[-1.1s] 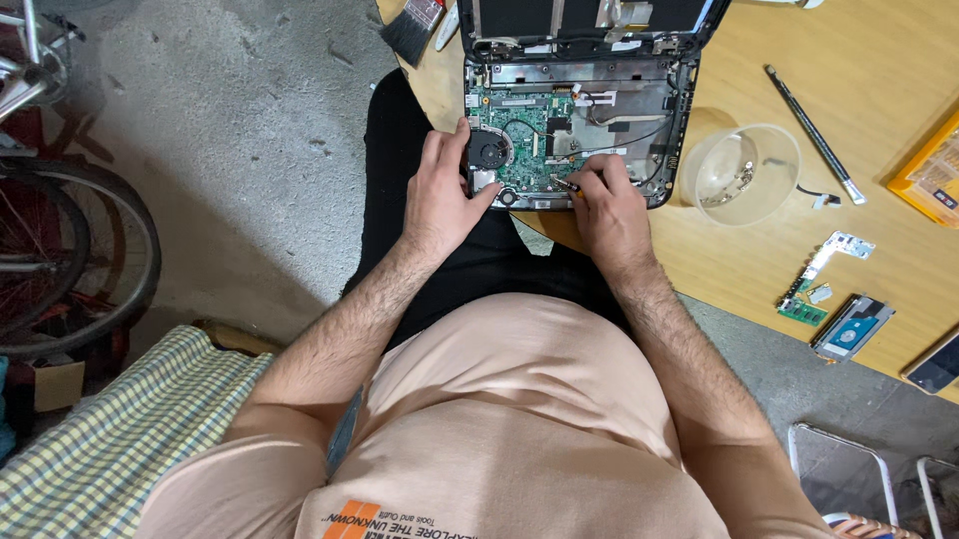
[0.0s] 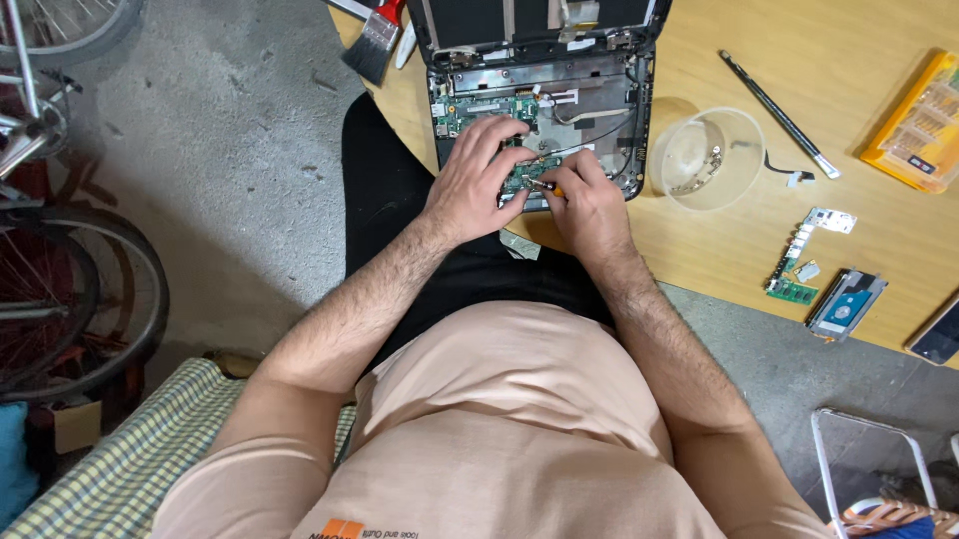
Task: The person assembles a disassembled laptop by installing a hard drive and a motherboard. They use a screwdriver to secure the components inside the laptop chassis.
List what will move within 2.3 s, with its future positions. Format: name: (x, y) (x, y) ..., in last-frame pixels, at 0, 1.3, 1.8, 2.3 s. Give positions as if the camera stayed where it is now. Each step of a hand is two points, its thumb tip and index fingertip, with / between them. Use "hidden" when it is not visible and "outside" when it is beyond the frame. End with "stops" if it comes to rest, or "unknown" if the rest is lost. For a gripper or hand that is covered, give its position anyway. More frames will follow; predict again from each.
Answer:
red and yellow screwdriver: (556, 190) (567, 185) (588, 182) (584, 176)
right hand: (544, 181)/(544, 181) (563, 190)/(545, 169) (576, 181)/(609, 161) (581, 166)/(605, 157)

